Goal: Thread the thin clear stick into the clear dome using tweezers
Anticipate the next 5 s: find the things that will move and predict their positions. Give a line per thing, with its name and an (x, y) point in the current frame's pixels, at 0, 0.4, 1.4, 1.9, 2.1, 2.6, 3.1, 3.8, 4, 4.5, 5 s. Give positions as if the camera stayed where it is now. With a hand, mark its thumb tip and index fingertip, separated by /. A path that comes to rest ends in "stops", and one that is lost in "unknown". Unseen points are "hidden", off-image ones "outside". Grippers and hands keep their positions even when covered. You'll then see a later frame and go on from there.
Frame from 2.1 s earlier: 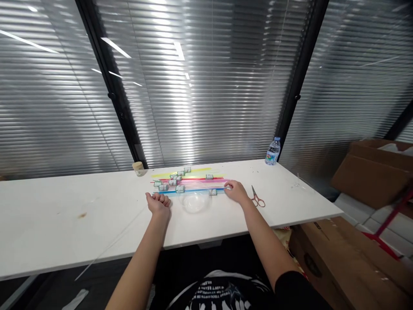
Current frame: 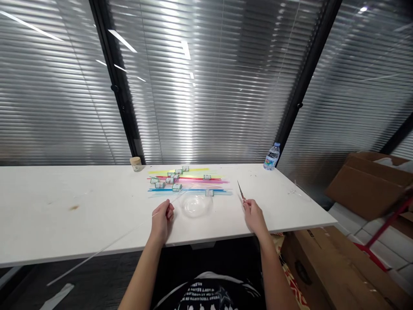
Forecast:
thin clear stick: (116, 241) (134, 239) (143, 223) (143, 223) (143, 224) (143, 222) (143, 221) (144, 221) (143, 220) (144, 217) (145, 218)
small rose-gold scissors: (243, 196) (225, 195) (211, 210) stops
left hand: (170, 199)/(172, 210) (182, 196)/(183, 206) (179, 203)/(173, 217) (178, 203)/(172, 216) (181, 203)/(173, 217) (182, 204)/(174, 217) (182, 204)/(174, 217) (181, 203)/(173, 217) (179, 201)/(174, 216) (182, 203)/(174, 217) (183, 204)/(175, 217)
right hand: (245, 203)/(243, 204) (220, 202)/(219, 204) (206, 212)/(204, 225) (206, 211)/(206, 224) (205, 212)/(205, 224) (204, 214)/(204, 224) (204, 214)/(204, 224) (203, 215)/(204, 225) (203, 215)/(203, 224) (203, 214)/(204, 225) (204, 215)/(208, 226)

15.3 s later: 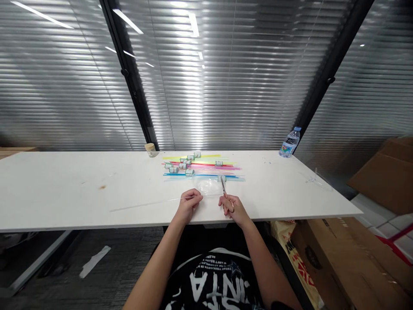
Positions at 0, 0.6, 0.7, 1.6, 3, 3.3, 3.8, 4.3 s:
thin clear stick: (167, 201) (172, 201) (177, 200) (208, 184) (231, 159) (230, 159) (230, 162) (229, 163)
small rose-gold scissors: (225, 195) (228, 195) (231, 194) (251, 170) (265, 169) (265, 168) (264, 169) (262, 169)
left hand: (203, 196)/(199, 199) (207, 201)/(201, 204) (207, 200)/(201, 203) (193, 193)/(190, 199) (199, 167)/(198, 169) (201, 166)/(202, 169) unknown
right hand: (220, 196)/(220, 205) (221, 197)/(222, 204) (224, 195)/(224, 202) (245, 173)/(247, 176) (257, 170)/(257, 173) stops

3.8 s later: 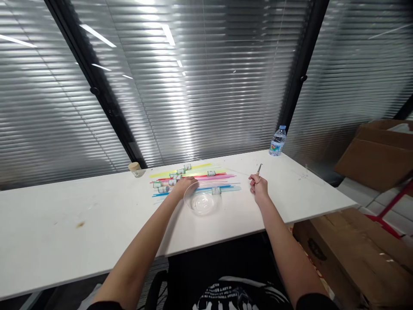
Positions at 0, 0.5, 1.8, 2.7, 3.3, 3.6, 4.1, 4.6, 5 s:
thin clear stick: (223, 171) (222, 173) (168, 216) (149, 226) stops
small rose-gold scissors: (258, 173) (256, 174) (219, 204) (216, 207) (215, 209) (213, 211) stops
right hand: (251, 176)/(252, 179) (250, 176)/(250, 179) (212, 211)/(213, 218) (209, 212)/(214, 221) (209, 212)/(213, 223) (207, 216)/(213, 227) stops

